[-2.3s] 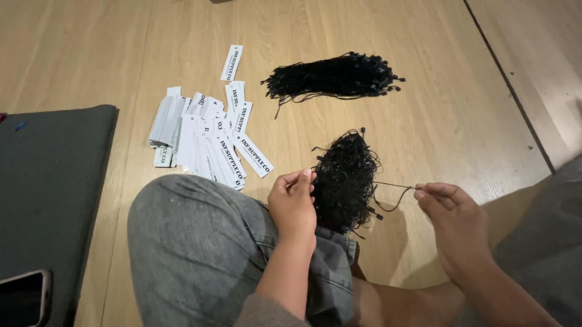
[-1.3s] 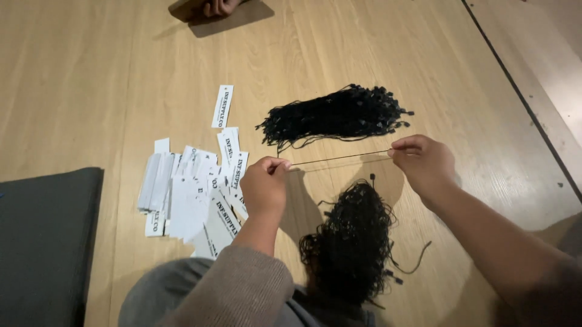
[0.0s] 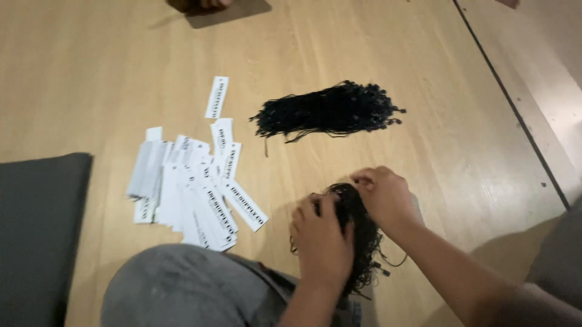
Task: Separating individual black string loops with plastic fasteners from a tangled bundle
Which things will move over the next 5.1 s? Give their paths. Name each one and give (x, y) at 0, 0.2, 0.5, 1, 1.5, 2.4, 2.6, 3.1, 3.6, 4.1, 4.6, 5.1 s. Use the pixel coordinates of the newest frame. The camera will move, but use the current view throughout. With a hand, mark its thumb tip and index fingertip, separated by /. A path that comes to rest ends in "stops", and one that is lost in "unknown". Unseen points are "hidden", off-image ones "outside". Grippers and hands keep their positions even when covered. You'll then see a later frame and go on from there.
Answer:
tangled bundle of black strings: (350, 236) (349, 247) (347, 248) (352, 251) (350, 251) (349, 259) (350, 257) (349, 250) (343, 243) (345, 252) (346, 250) (350, 256)
left hand: (348, 223)/(334, 200) (326, 249)/(335, 225) (339, 256)/(332, 235) (333, 260)/(330, 239) (335, 268)/(334, 248) (342, 275)/(340, 256) (342, 276)/(341, 257) (344, 278)/(342, 252) (362, 298)/(367, 265) (371, 295)/(367, 256) (359, 278)/(363, 272) (347, 271)/(352, 269)
right hand: (351, 180)/(351, 183) (352, 194)/(360, 203) (382, 215)/(382, 217) (409, 242)/(387, 229) (402, 232)/(389, 226) (397, 255)/(397, 236) (392, 263)/(386, 243) (370, 280)/(369, 248) (388, 269)/(381, 252) (368, 283)/(363, 250) (368, 280)/(365, 260) (391, 265)/(390, 262)

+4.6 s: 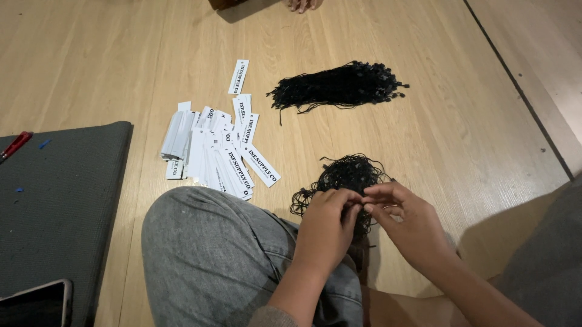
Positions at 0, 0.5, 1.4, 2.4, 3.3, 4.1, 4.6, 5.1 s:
tangled bundle of black strings: (347, 185) (351, 191) (353, 193) (350, 193) (349, 198) stops
black string with plastic fastener: hidden (378, 200) (382, 199) (383, 199) (387, 190) (387, 189) (382, 187) (382, 177)
left hand: (358, 206)/(362, 204) (348, 201)/(352, 201) (349, 204)/(341, 182) (357, 195)/(356, 221) (337, 179)/(343, 197) (329, 182)/(343, 184) (322, 180)/(324, 177) (319, 174)/(318, 176)
right hand: (366, 208)/(364, 194) (389, 203)/(388, 202) (390, 203)/(390, 197) (399, 204)/(406, 197) (426, 194)/(439, 193) (433, 196)/(443, 196) (429, 193)/(440, 191) (452, 188)/(450, 178)

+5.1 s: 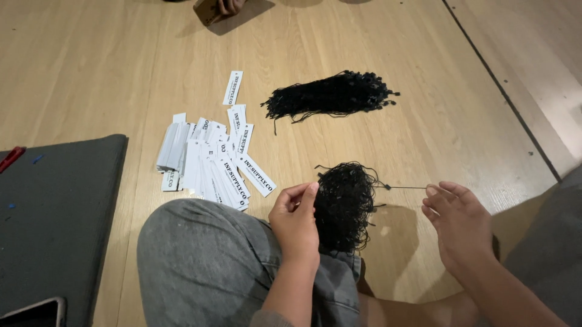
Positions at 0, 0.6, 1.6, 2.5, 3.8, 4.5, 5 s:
tangled bundle of black strings: (344, 206) (342, 207) (342, 207) (342, 207) (337, 191) (343, 203) (344, 204)
black string with plastic fastener: (376, 186) (351, 160) (334, 115) hidden hidden hidden hidden
left hand: (314, 184)/(313, 187) (295, 163)/(293, 161) (291, 127)/(291, 128) (326, 141)/(316, 143) (359, 214)/(358, 222) (305, 194)/(315, 197) (325, 202)/(336, 209)
right hand: (444, 195)/(442, 185) (406, 164)/(408, 155) (377, 117)/(376, 115) (375, 127)/(374, 119) (361, 208)/(356, 207) (377, 218)/(367, 211) (384, 211)/(374, 204)

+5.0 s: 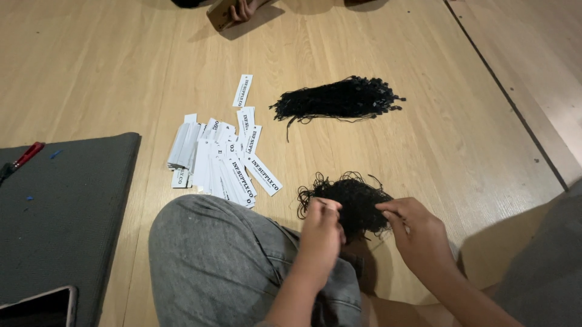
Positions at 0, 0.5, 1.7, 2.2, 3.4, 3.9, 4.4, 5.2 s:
tangled bundle of black strings: (349, 206) (340, 202) (338, 199) (338, 198) (344, 203) (348, 203) (344, 199) (343, 201)
left hand: (330, 203)/(341, 210) (366, 223)/(367, 223) (358, 210)/(365, 214) (359, 208)/(367, 212) (366, 220)/(366, 216) (347, 209)/(355, 209) (359, 209)/(359, 207) (366, 216)/(369, 202)
right hand: (389, 214)/(379, 206) (372, 223)/(365, 208) (364, 217)/(354, 201) (364, 227)/(354, 206) (372, 215)/(363, 224) (385, 209)/(381, 211) (363, 222)/(348, 200) (366, 203)/(356, 192)

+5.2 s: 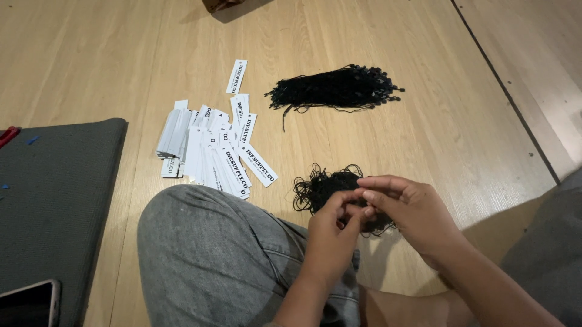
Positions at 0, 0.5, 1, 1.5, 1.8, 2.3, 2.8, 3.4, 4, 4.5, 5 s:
tangled bundle of black strings: (339, 193) (341, 192) (343, 194) (354, 201) (353, 202) (354, 202) (347, 202) (347, 202) (347, 202) (353, 199) (361, 206)
black string with plastic fastener: hidden hidden (370, 195) (385, 192) (384, 193) (385, 187) (359, 147) (342, 94) hidden hidden hidden
left hand: (365, 209)/(368, 195) (369, 206)/(375, 209) (349, 205)/(353, 214) (319, 199)/(328, 198) (315, 195)/(323, 192) (327, 184)/(333, 188) (310, 147)/(309, 158) (295, 103)/(297, 106) (304, 115)/(298, 124) (345, 176)/(333, 173) (336, 187)/(334, 186)
right hand: (365, 196)/(355, 184) (364, 196)/(358, 179) (389, 193)/(379, 186) (427, 190)/(419, 185) (427, 193)/(419, 186) (434, 188)/(430, 187) (416, 147)/(414, 143) (388, 95)/(383, 93) (388, 102)/(392, 103) (373, 186)/(372, 171) (398, 202)/(389, 194)

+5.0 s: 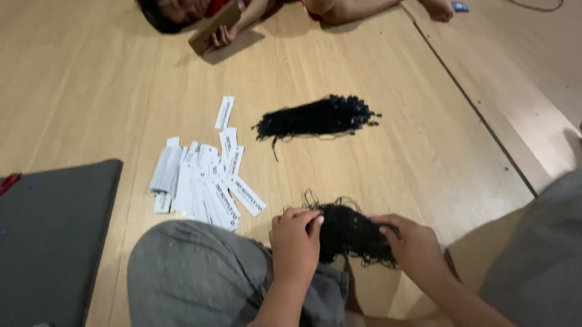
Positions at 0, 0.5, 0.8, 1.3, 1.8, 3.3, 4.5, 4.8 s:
tangled bundle of black strings: (350, 233) (355, 233) (353, 233) (355, 232) (340, 226) (349, 230) stops
black string with plastic fastener: hidden hidden hidden hidden hidden (385, 222) (363, 209) (356, 193)
left hand: (320, 218)/(319, 216) (319, 212)/(316, 210) (321, 218)/(321, 215) (346, 229)/(339, 213) (364, 244)/(358, 227) (349, 238)/(347, 241) (306, 206)/(306, 207) (302, 193)/(303, 195)
right hand: (382, 228)/(374, 220) (395, 232)/(389, 221) (394, 224)/(395, 215) (371, 221)/(373, 213) (368, 241)/(362, 221) (404, 223)/(406, 216) (416, 215)/(416, 209) (409, 194)/(406, 191)

